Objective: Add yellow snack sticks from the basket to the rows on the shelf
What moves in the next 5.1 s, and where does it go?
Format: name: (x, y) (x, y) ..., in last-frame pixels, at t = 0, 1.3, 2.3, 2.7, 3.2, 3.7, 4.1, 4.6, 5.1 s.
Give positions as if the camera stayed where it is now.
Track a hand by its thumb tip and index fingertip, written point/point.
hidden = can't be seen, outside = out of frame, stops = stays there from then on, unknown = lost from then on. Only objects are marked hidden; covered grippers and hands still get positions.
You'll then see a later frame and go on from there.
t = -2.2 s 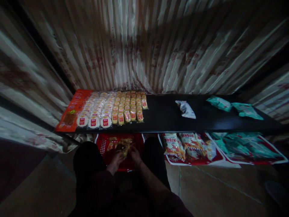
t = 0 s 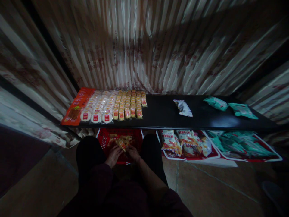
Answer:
yellow wrapped snack stick: (122, 146) (123, 145) (119, 144) (119, 146) (119, 146) (120, 146) (122, 143) (127, 144) (130, 140)
left hand: (120, 148)/(119, 146) (121, 147)/(120, 146) (119, 147)/(119, 146) (117, 147)/(118, 146) (118, 148)/(119, 146) (119, 148)/(119, 146) (119, 148)/(120, 147) (125, 146)/(124, 147) (129, 143)/(128, 142)

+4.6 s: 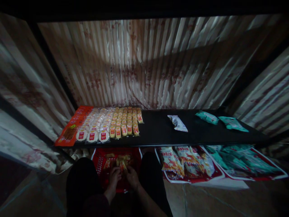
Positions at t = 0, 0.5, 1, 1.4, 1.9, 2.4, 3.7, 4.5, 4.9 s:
yellow wrapped snack stick: (123, 166) (127, 160) (138, 146) (145, 139) (146, 126) (144, 122) (141, 121) (141, 120) (141, 119)
left hand: (121, 169)/(120, 169) (126, 164)/(125, 163) (136, 154)/(136, 150) (143, 146)/(143, 142) (146, 135)/(145, 130) (147, 129)/(145, 126) unknown
right hand: (123, 168)/(122, 167) (127, 163)/(126, 161) (139, 151)/(136, 148) (146, 143)/(145, 140) (148, 129)/(146, 128) (146, 126)/(145, 124) (144, 123)/(142, 121) stops

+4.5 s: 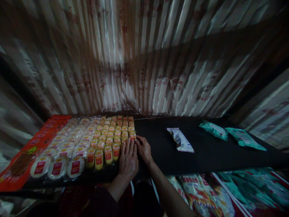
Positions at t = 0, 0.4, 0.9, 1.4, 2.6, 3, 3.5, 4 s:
left hand: (136, 156)/(137, 144) (134, 155)/(136, 143) (133, 155)/(136, 141) (135, 155)/(134, 146) (136, 156)/(134, 145) (136, 156)/(134, 145) (134, 160)/(134, 150) (122, 172)/(124, 158)
right hand: (136, 140)/(135, 137) (136, 139)/(134, 137) (132, 136)/(134, 132) (135, 127)/(135, 127) unknown

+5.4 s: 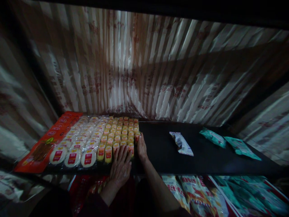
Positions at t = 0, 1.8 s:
right hand: (141, 136)/(142, 133) (141, 123)/(136, 123)

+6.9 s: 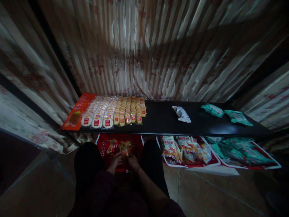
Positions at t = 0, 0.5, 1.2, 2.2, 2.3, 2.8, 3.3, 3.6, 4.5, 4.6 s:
yellow wrapped snack stick: (125, 153) (125, 153) (123, 150) (120, 152) (120, 152) (119, 152) (119, 153) (120, 152) (123, 151) (125, 150)

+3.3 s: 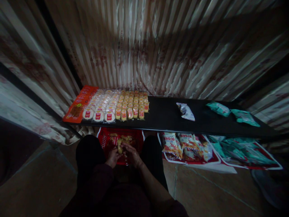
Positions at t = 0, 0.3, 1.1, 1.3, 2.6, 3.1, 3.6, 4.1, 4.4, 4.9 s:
yellow wrapped snack stick: (120, 146) (121, 146) (125, 145) (126, 144) (140, 135) (150, 124) (152, 117) (152, 112) (152, 111) (149, 110)
left hand: (120, 149)/(121, 146) (120, 149)/(121, 146) (122, 148)/(122, 144) (123, 148)/(124, 145) (138, 143)/(141, 141) (146, 132)/(151, 129) (148, 128)/(153, 122) (151, 125)/(153, 117) (148, 124)/(151, 116) (149, 122)/(151, 113)
right hand: (126, 148)/(123, 144) (126, 147)/(124, 144) (126, 147)/(125, 144) (126, 147)/(125, 145) (141, 140)/(141, 135) (151, 127)/(150, 124) (154, 119)/(153, 117) (153, 114)/(152, 113) (153, 113)/(152, 112) (151, 111)/(149, 111)

